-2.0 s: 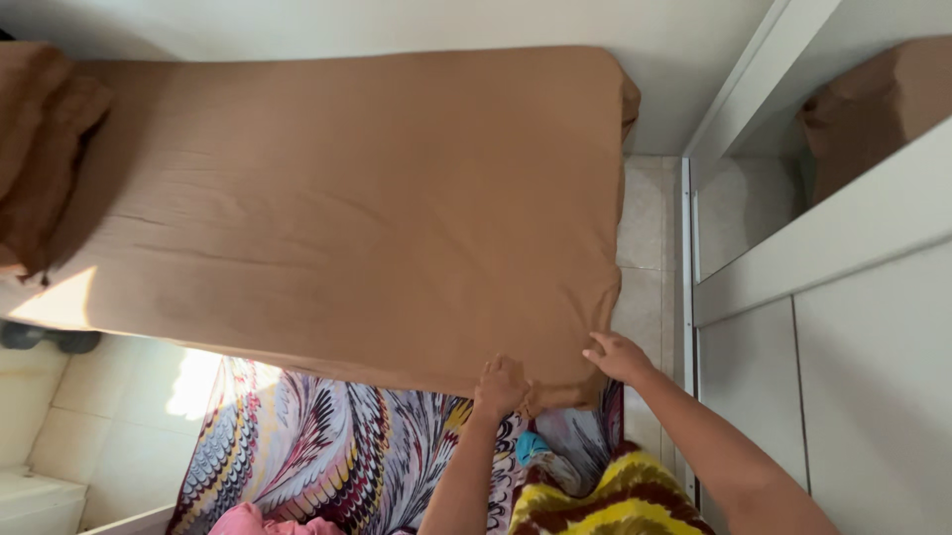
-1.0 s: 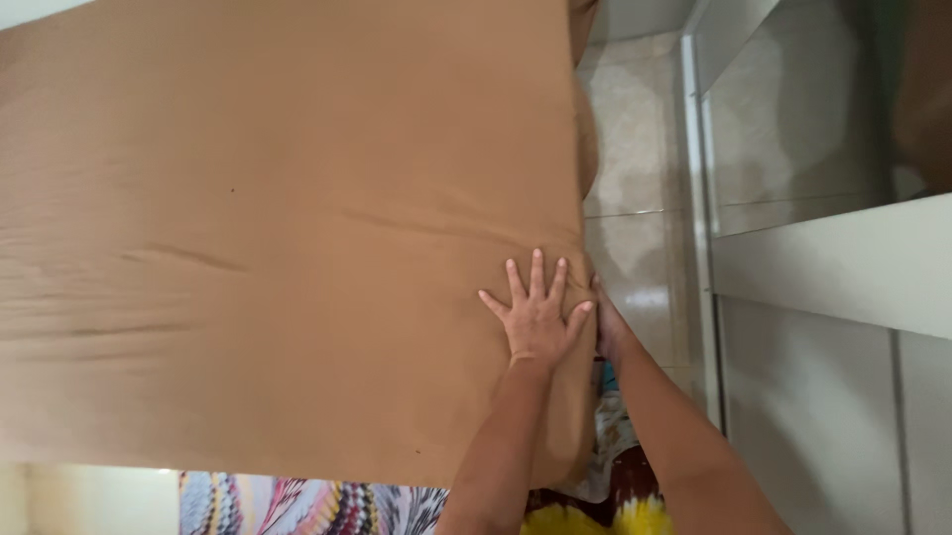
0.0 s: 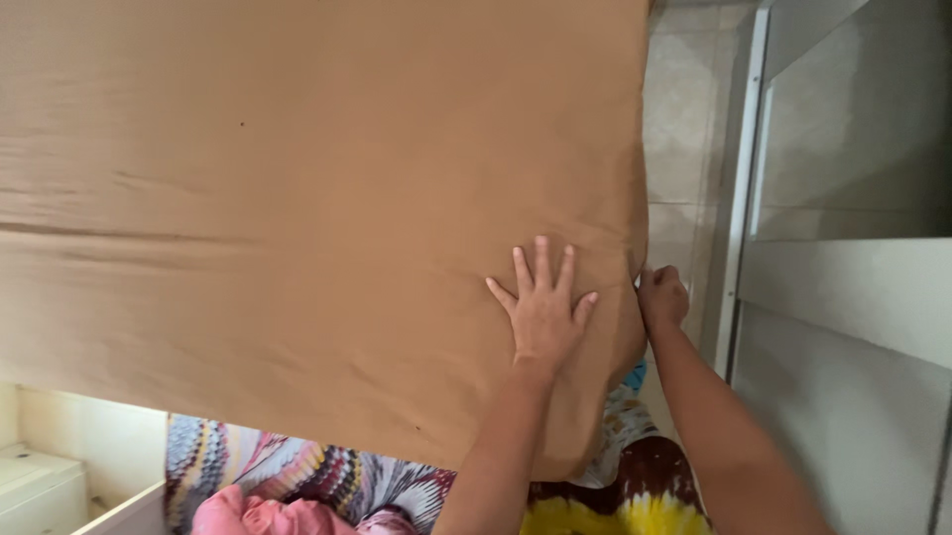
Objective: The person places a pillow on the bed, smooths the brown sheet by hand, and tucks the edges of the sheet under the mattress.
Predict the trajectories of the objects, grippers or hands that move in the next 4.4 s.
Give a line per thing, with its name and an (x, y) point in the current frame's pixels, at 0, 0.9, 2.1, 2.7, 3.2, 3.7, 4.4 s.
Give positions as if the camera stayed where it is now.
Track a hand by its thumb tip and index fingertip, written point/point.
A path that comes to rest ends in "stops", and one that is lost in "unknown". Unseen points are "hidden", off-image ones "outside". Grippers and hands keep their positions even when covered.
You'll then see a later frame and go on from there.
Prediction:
brown bed sheet: (312, 193) (228, 258) (264, 313) (319, 279) (321, 280) (348, 271) (376, 289)
left hand: (593, 293)/(567, 247) (547, 421)/(544, 373) (424, 458)/(423, 428) (386, 378)/(395, 364) (359, 376)/(384, 352) (393, 360)/(413, 346) (405, 349)/(422, 339)
right hand: (645, 263)/(655, 273) (588, 366)/(608, 328) (475, 468)/(482, 432) (508, 393)/(491, 380) (503, 392)/(484, 364) (504, 402)/(502, 392) (500, 398)/(490, 390)

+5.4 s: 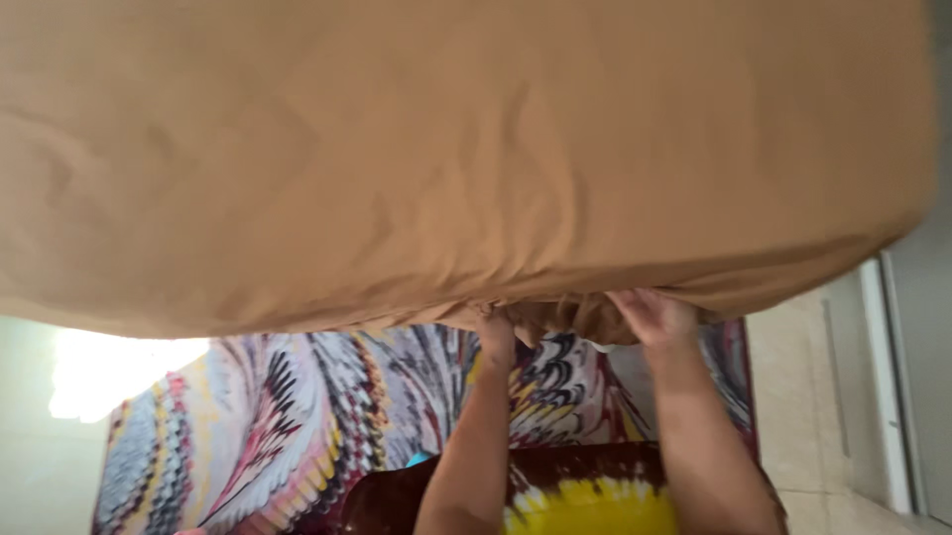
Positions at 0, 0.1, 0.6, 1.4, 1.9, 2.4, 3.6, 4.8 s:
brown bed sheet: (416, 149) (417, 142) (432, 162) (427, 179) (445, 177) (514, 177) (468, 167) outside
left hand: (494, 301)/(493, 292) (485, 298)/(479, 286) (497, 266)/(517, 244) (539, 320)/(566, 308) (594, 348)/(636, 327) (575, 270)/(592, 247) (569, 266)/(585, 238) outside
right hand: (669, 258)/(643, 241) (665, 260)/(647, 237) (667, 317)/(641, 304) (810, 296)/(754, 266) (852, 322)/(779, 289) (811, 259)/(748, 238) (898, 142)/(810, 127) (766, 530)/(734, 470)

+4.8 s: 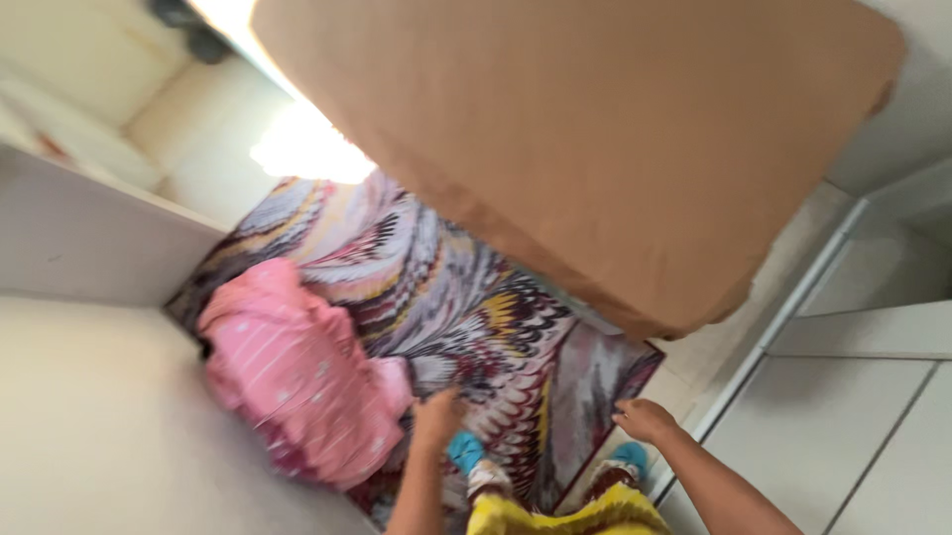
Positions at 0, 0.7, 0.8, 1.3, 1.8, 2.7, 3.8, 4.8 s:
brown bed sheet: (550, 111) (550, 111) (550, 111) (550, 111) (550, 111) outside (450, 55) (451, 86)
left hand: (465, 400)/(458, 388) (436, 386)/(428, 372) (434, 360)/(427, 345) (434, 260)/(427, 258) (395, 210)/(393, 207) (401, 161)/(407, 157) (400, 176)/(411, 168) (433, 185)/(440, 186)
right hand: (609, 412)/(613, 397) (549, 376)/(553, 361) (545, 354)/(550, 340) (556, 271)/(561, 263) (506, 225)/(515, 219) (446, 184)/(459, 183) (450, 226)/(463, 219) (492, 221)/(481, 209)

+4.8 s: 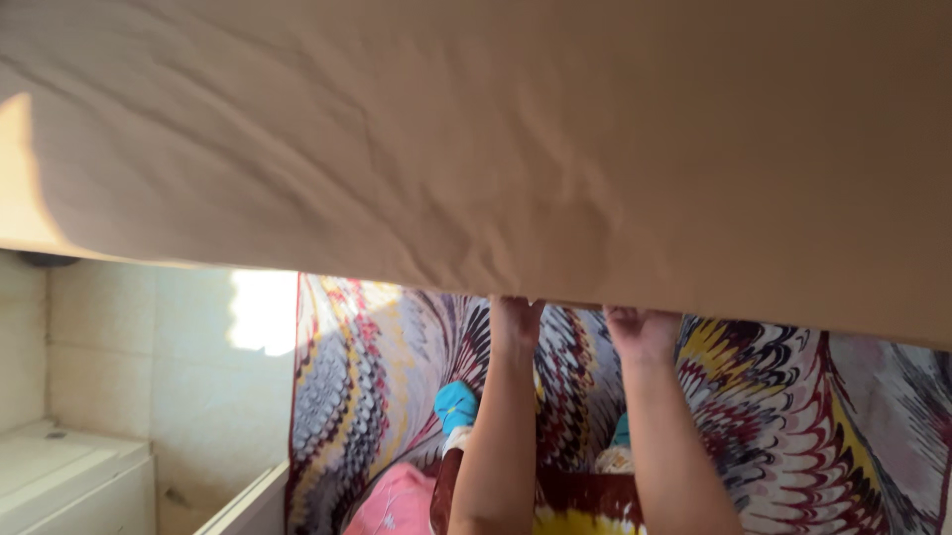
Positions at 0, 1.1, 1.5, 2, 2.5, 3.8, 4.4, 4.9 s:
brown bed sheet: (506, 141) (544, 137) (515, 130) (509, 129) (512, 133) outside stops
left hand: (508, 271)/(510, 256) (517, 208)/(537, 194) (516, 216)/(537, 203) (508, 223)/(527, 216) (503, 211)/(521, 192) (570, 418)/(577, 386) (416, 515)/(428, 438) outside/(120, 492)
right hand: (677, 275)/(642, 270) (651, 281)/(625, 274) (659, 251)/(631, 244) (660, 201)/(632, 197) (662, 219)/(635, 217) (918, 515)/(859, 497) outside/(872, 450) (362, 297)/(338, 323)

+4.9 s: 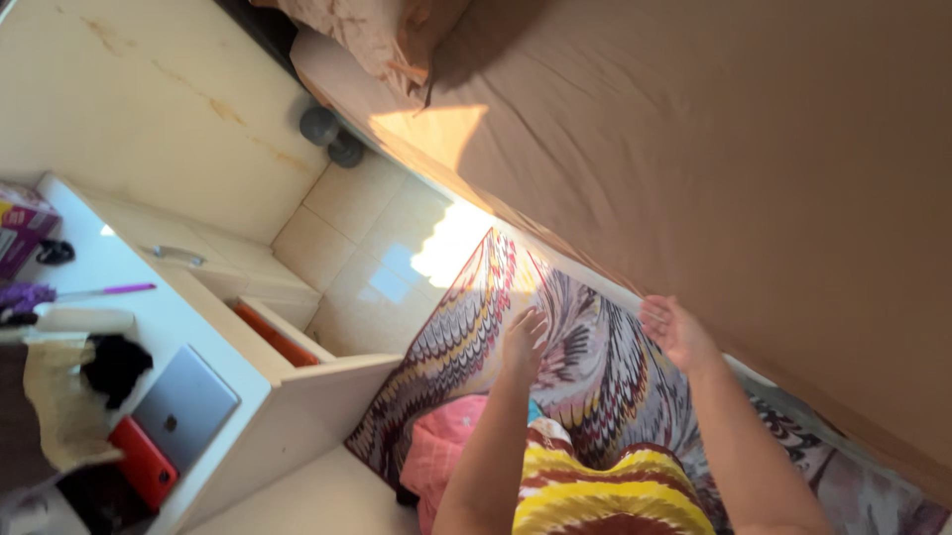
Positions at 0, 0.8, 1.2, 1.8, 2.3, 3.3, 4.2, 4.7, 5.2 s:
brown bed sheet: (699, 163) (596, 97) (585, 136) (552, 148) (571, 206) (546, 220) (550, 216) (550, 207) (550, 177)
left hand: (532, 316)/(535, 307) (467, 201)/(473, 202) (461, 212)/(458, 225) (460, 221)/(462, 226) (496, 251)/(495, 250) (487, 261)/(488, 256) (482, 246)/(498, 244) (497, 236)/(510, 235) (441, 195)/(429, 187)
right hand: (670, 295)/(647, 298) (508, 212)/(529, 189) (505, 242)/(528, 206) (513, 243)/(525, 222) (557, 291)/(551, 292) (536, 283)/(534, 276) (542, 280)/(540, 276) (539, 262)/(534, 254) (502, 285)/(503, 285)

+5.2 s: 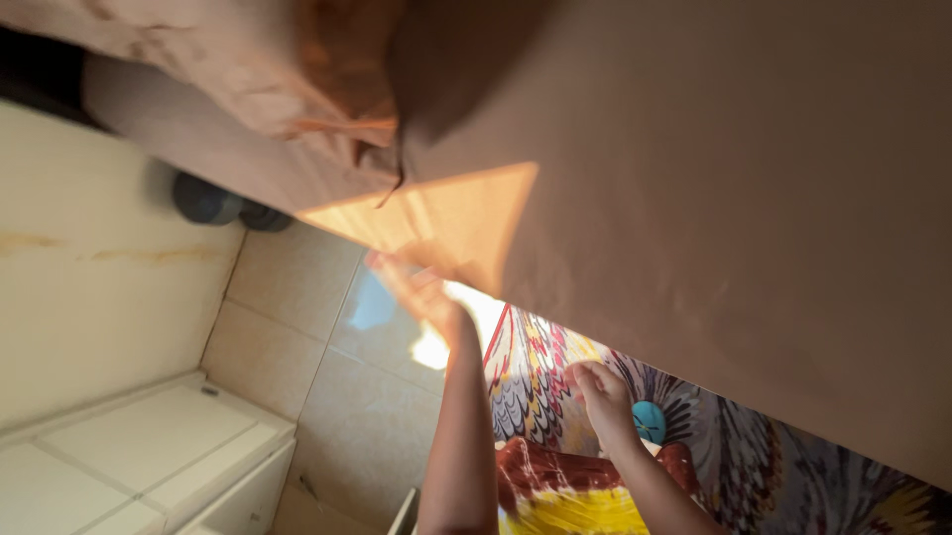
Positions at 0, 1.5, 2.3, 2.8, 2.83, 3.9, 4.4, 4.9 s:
brown bed sheet: (669, 178) (869, 285) outside outside outside outside outside outside
left hand: (434, 259)/(402, 243) (663, 380)/(632, 332) outside outside outside outside outside outside
right hand: (580, 377)/(579, 372) (747, 434)/(761, 385) outside outside outside outside outside outside

